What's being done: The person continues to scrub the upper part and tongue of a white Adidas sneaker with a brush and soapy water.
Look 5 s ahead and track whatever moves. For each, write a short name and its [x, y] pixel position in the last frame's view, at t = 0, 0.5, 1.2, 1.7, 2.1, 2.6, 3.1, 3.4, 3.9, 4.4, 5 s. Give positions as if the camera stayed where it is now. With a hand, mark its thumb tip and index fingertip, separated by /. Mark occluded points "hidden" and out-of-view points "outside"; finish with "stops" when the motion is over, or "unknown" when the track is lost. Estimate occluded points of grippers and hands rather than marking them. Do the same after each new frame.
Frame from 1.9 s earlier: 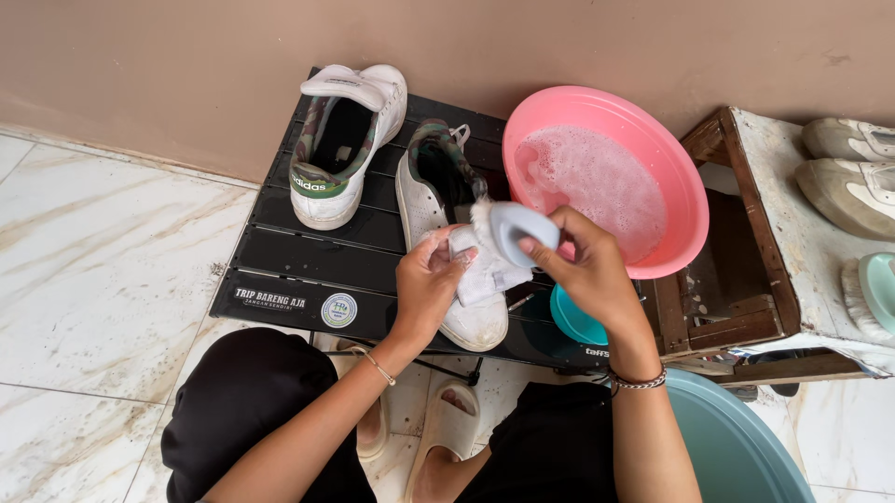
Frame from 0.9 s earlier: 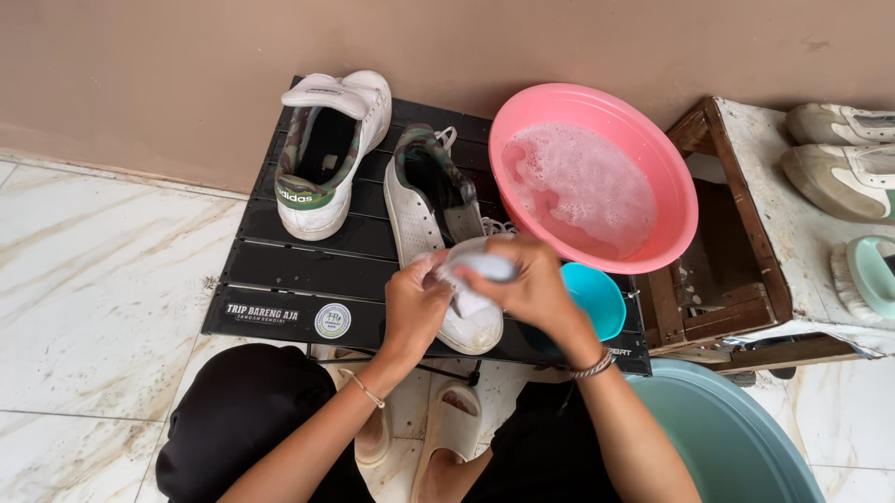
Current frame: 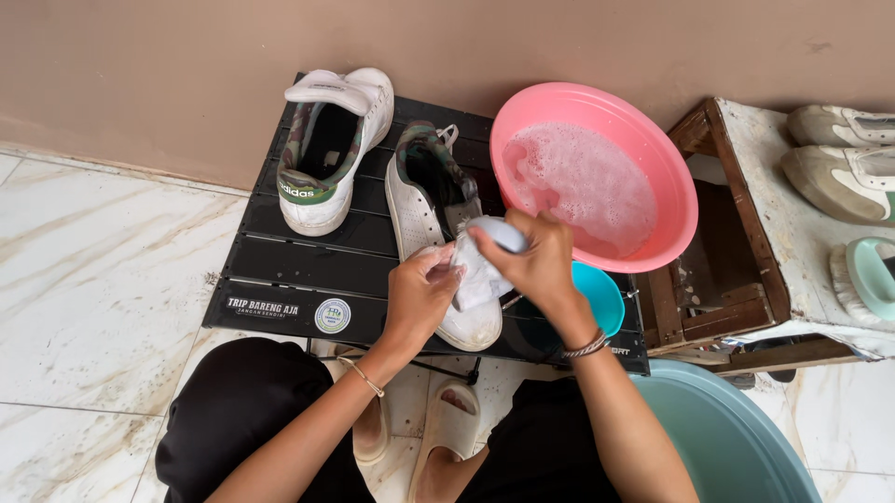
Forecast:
grey-blue scrub brush with white bristles: [495, 236] [503, 235] [481, 259] [487, 243] [484, 255] [527, 233] [579, 212] [566, 201] [483, 265] [478, 270] [469, 279]
left hand: [463, 269]/[458, 248] [464, 265]/[459, 245] [464, 265]/[464, 241] [457, 269]/[457, 246] [453, 271]/[458, 249] [458, 258]/[452, 229] [465, 265]/[453, 251] [483, 259]/[471, 262] [455, 276]/[451, 268] stops
right hand: [474, 235]/[504, 248] [482, 233]/[509, 248] [457, 266]/[488, 276] [467, 241]/[493, 253] [454, 258]/[481, 266] [502, 228]/[520, 239] [569, 219]/[576, 216] [536, 197]/[558, 200] [459, 276]/[474, 264] [454, 283]/[466, 271] [442, 285]/[457, 281]

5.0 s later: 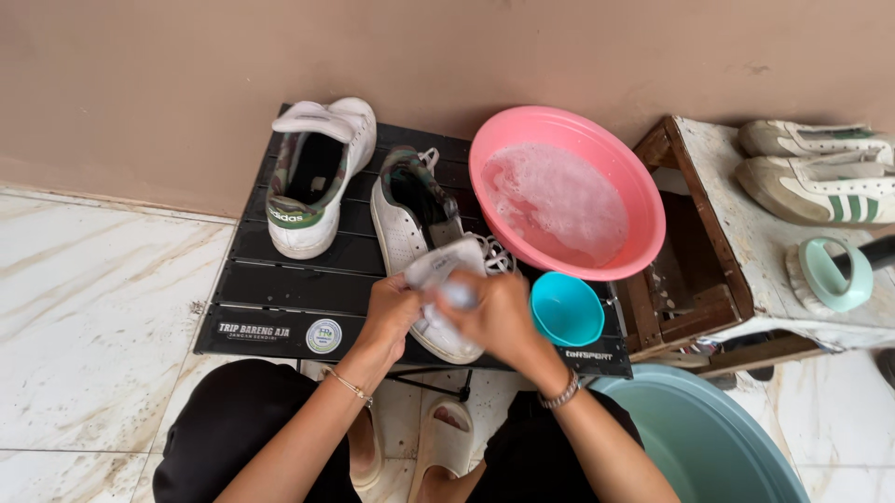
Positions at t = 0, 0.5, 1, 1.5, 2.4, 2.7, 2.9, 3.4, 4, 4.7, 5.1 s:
grey-blue scrub brush with white bristles: [454, 293] [479, 246] [455, 266] [452, 265] [469, 246] [467, 245] [466, 247] [451, 268] [449, 269] [465, 256] [466, 253]
left hand: [443, 293]/[437, 278] [452, 291]/[432, 275] [438, 280]/[439, 260] [432, 278]/[434, 257] [435, 280]/[437, 255] [436, 278]/[436, 250] [434, 278]/[435, 248] [431, 281]/[438, 252] [426, 281]/[436, 252] [444, 275]/[447, 249] [436, 278]/[447, 252]
right hand: [430, 300]/[443, 296] [458, 240]/[471, 245] [433, 289]/[446, 296] [430, 290]/[442, 299] [447, 262]/[463, 270] [448, 261]/[462, 264] [447, 266]/[464, 272] [429, 294]/[456, 303] [427, 295]/[445, 301] [446, 279]/[465, 289] [452, 264]/[467, 275]

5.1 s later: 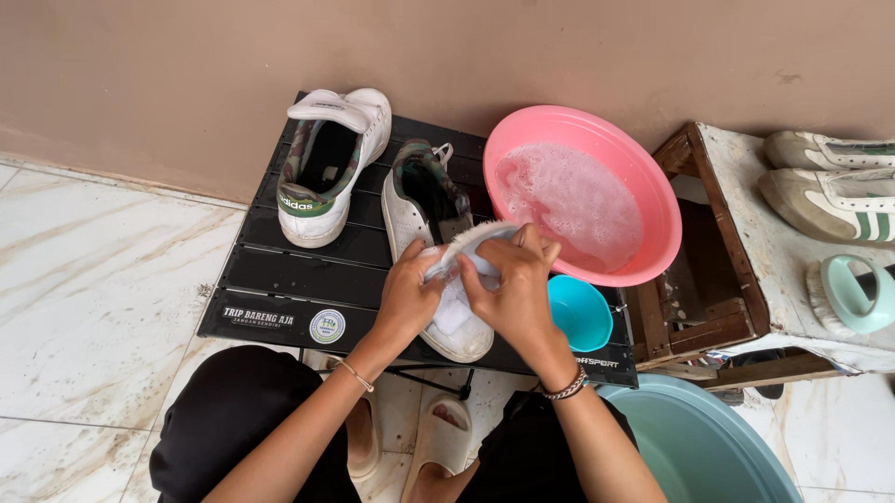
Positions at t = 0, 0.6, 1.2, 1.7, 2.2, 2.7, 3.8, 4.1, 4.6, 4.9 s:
grey-blue scrub brush with white bristles: [478, 250] [476, 253] [506, 241] [503, 231] [523, 247] [475, 282] [457, 279] [463, 272] [481, 255] [468, 260]
left hand: [446, 274]/[459, 247] [433, 271]/[456, 237] [447, 265]/[443, 230] [460, 277]/[453, 233] [456, 279]/[449, 248] [446, 255]/[435, 231] [434, 254]/[428, 228] [438, 253]/[428, 228] [440, 251]/[423, 235] [429, 250]/[435, 246]
right hand: [463, 260]/[478, 273] [461, 268]/[476, 278] [486, 250]/[505, 263] [465, 289]/[479, 237] [496, 244]/[505, 245] [463, 290]/[462, 290] [434, 283]/[442, 285] [446, 277]/[455, 277] [467, 255]/[480, 262] [452, 257]/[463, 266]

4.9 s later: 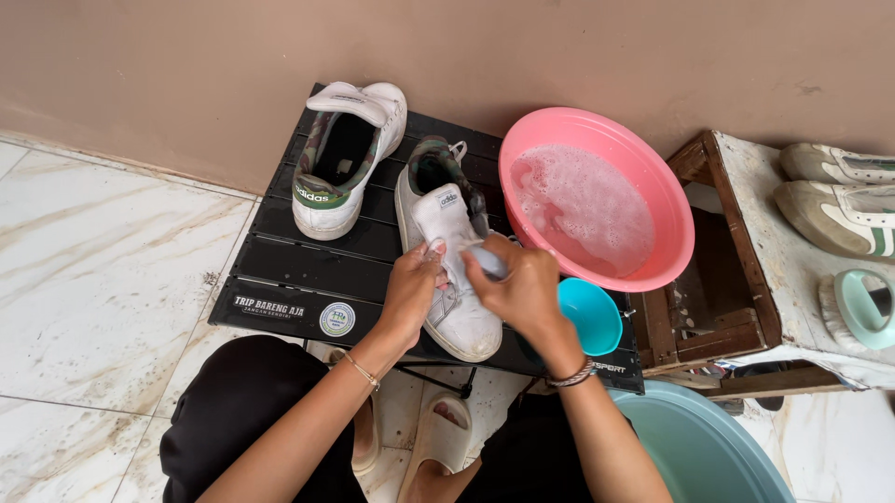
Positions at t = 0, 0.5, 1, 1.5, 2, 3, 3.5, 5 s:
grey-blue scrub brush with white bristles: [484, 260] [464, 295] [510, 267] [483, 278] [482, 275] [483, 286] [481, 275] [504, 265]
left hand: [442, 249]/[448, 245] [445, 240]/[450, 235] [448, 250]/[449, 258] [458, 269]/[445, 279] [454, 258]/[453, 271] [450, 258]/[446, 270] [457, 261]/[450, 275] [458, 251]/[446, 237]
right hand: [467, 256]/[478, 265] [443, 301]/[458, 308] [498, 265]/[506, 269] [469, 313]/[474, 320] [456, 313]/[465, 317] [462, 312]/[471, 318] [454, 309]/[470, 322] [490, 275]/[497, 272]

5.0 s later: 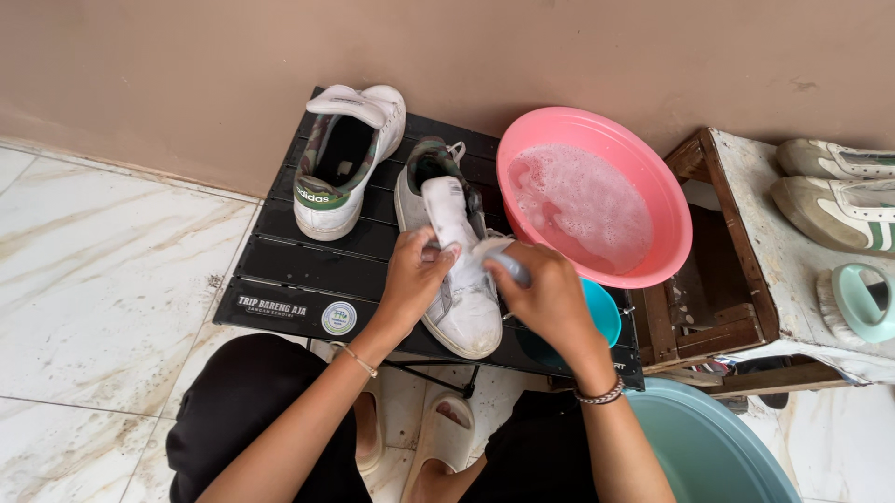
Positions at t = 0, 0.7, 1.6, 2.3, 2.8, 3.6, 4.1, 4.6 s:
grey-blue scrub brush with white bristles: [502, 261] [470, 256] [476, 259] [496, 234] [488, 247] [465, 265] [462, 257] [502, 233]
left hand: [457, 250]/[446, 236] [456, 266]/[457, 258] [455, 277]/[465, 257] [456, 272]/[463, 249] [460, 270]/[459, 244] [457, 263]/[467, 238] [448, 265]/[464, 244] [444, 252]/[447, 223]
right hand: [488, 271]/[495, 269] [446, 263]/[458, 264] [451, 261]/[463, 260] [479, 228]/[486, 236] [470, 245]/[480, 251] [443, 270]/[456, 273] [444, 260]/[454, 265] [482, 224]/[491, 232]

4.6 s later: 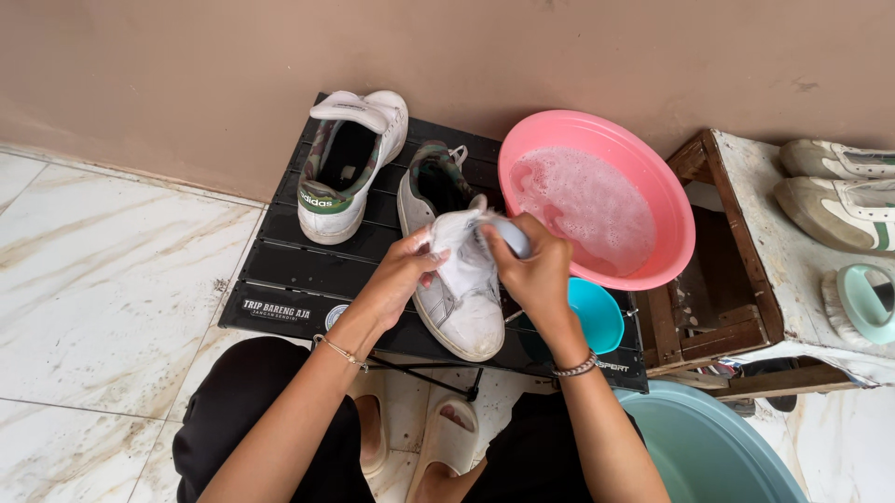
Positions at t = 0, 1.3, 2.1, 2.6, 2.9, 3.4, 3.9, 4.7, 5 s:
grey-blue scrub brush with white bristles: [503, 236] [492, 244] [492, 244] [467, 271] [507, 248] [484, 276] stops
left hand: [446, 256]/[449, 226] [450, 233]/[463, 223] [440, 231]/[450, 225] [438, 231]/[445, 226] [445, 238]/[449, 246] [438, 237]/[451, 283] [443, 236]/[461, 274] [445, 233]/[470, 262] [449, 234]/[471, 262]
right hand: [483, 227]/[492, 235] [464, 278]/[472, 275] [470, 264]/[486, 273] [443, 301]/[462, 311] [491, 257]/[503, 269] [455, 284]/[469, 283] [456, 282]/[471, 296] [453, 286]/[476, 303] [453, 288]/[473, 304]

